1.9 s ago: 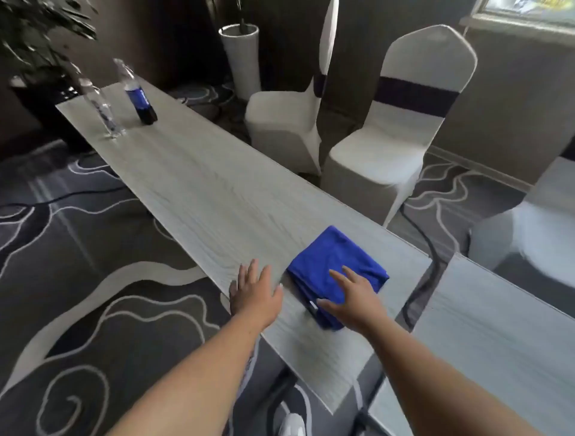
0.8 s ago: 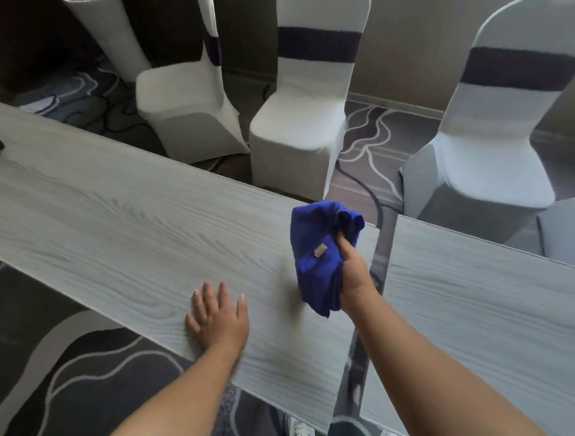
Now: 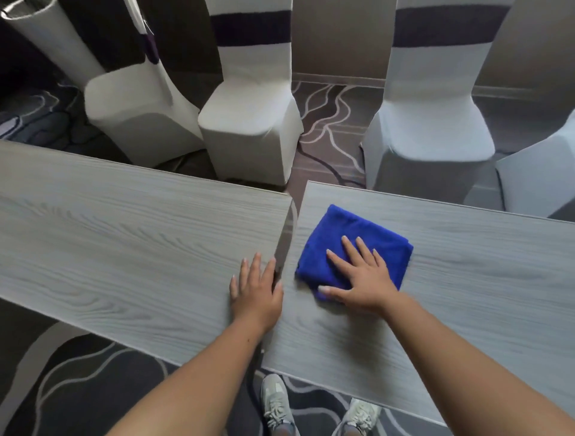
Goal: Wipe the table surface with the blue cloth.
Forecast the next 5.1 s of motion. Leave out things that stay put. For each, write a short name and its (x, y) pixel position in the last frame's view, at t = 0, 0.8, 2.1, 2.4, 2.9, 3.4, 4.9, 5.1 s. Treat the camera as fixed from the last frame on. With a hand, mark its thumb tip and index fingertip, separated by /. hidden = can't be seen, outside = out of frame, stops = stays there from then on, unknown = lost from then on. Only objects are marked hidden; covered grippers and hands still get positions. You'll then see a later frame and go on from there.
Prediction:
blue cloth: (354, 253) (355, 208) (430, 366) (452, 344) (514, 248) outside outside outside
left hand: (278, 282)/(270, 257) (303, 279)/(287, 256) (302, 278)/(288, 254) (303, 278)/(288, 255) (304, 281)/(290, 255) (510, 330)/(510, 300) (536, 319)/(523, 285) (574, 308)/(555, 273)
right hand: (321, 286)/(327, 251) (328, 205)/(330, 182) (391, 352)/(412, 324) (418, 320)/(441, 296) (481, 227)/(505, 214) (526, 395)/(547, 359) outside outside

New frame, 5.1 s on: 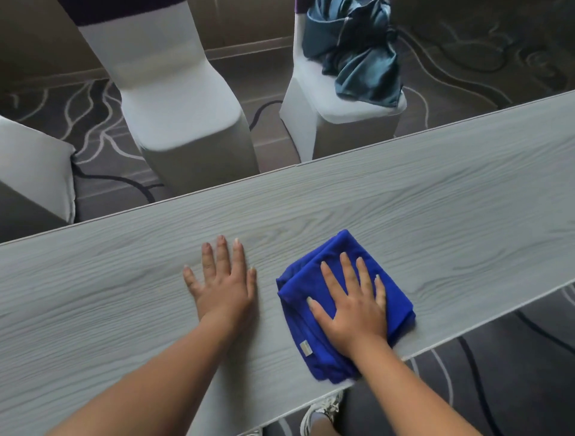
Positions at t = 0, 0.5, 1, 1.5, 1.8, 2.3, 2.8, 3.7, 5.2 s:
blue cloth: (344, 306) (378, 172) (422, 278) (450, 230) (466, 149) (482, 171) (524, 245) (557, 150) outside
left hand: (249, 268)/(233, 240) (294, 244)/(279, 218) (296, 245)/(282, 218) (355, 232)/(333, 208) (388, 217)/(365, 195) (391, 217)/(366, 195) (416, 204)/(391, 183) (508, 166)/(489, 147) (551, 151)/(528, 136)
right hand: (312, 301)/(325, 264) (350, 160)/(360, 141) (391, 273)/(400, 246) (423, 218)/(431, 196) (444, 138)/(452, 123) (459, 166)/(461, 147) (498, 243)/(493, 217) (538, 146)/(533, 130) outside

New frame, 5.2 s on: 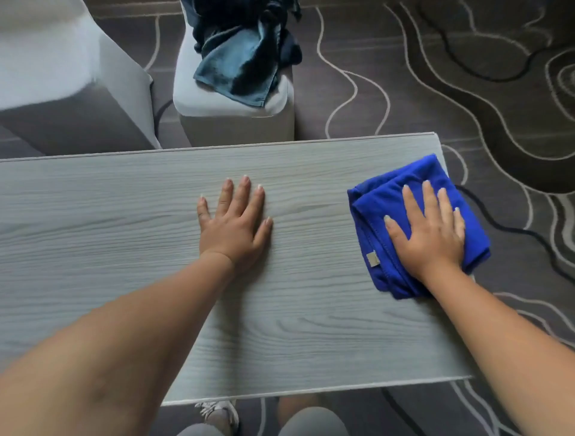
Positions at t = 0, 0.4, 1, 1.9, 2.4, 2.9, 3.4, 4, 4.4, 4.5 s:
blue cloth: (417, 228) (366, 338) (130, 288) (98, 185) outside outside outside outside outside outside
left hand: (268, 218)/(259, 188) (169, 270)/(167, 237) outside outside outside outside outside outside outside outside
right hand: (389, 219)/(406, 190) (329, 325)/(362, 289) (85, 295)/(117, 247) (54, 196)/(82, 161) outside outside outside outside outside outside

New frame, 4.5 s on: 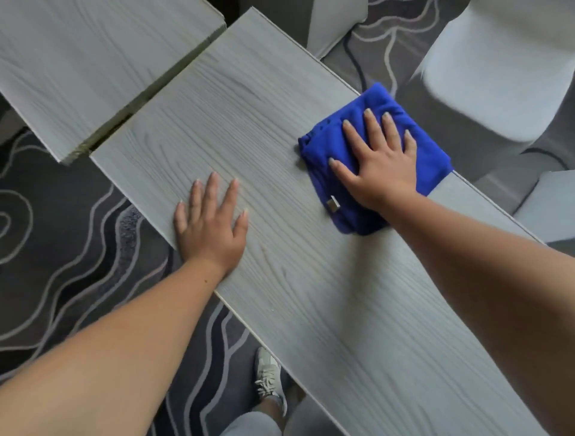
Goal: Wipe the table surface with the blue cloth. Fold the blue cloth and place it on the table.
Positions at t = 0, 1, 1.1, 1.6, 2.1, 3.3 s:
blue cloth: (373, 160) (292, 276) (297, 236) (259, 51) (233, 82) (122, 134)
left hand: (242, 211)/(232, 179) (215, 188)/(211, 149) (211, 178)/(210, 138) (205, 132)/(206, 102) (192, 134)/(200, 128) (91, 103)/(74, 104)
right hand: (333, 159)/(348, 123) (255, 272)/(273, 231) (261, 233)/(278, 196) (220, 47)/(236, 21) (196, 75)/(226, 52) (153, 86)/(161, 98)

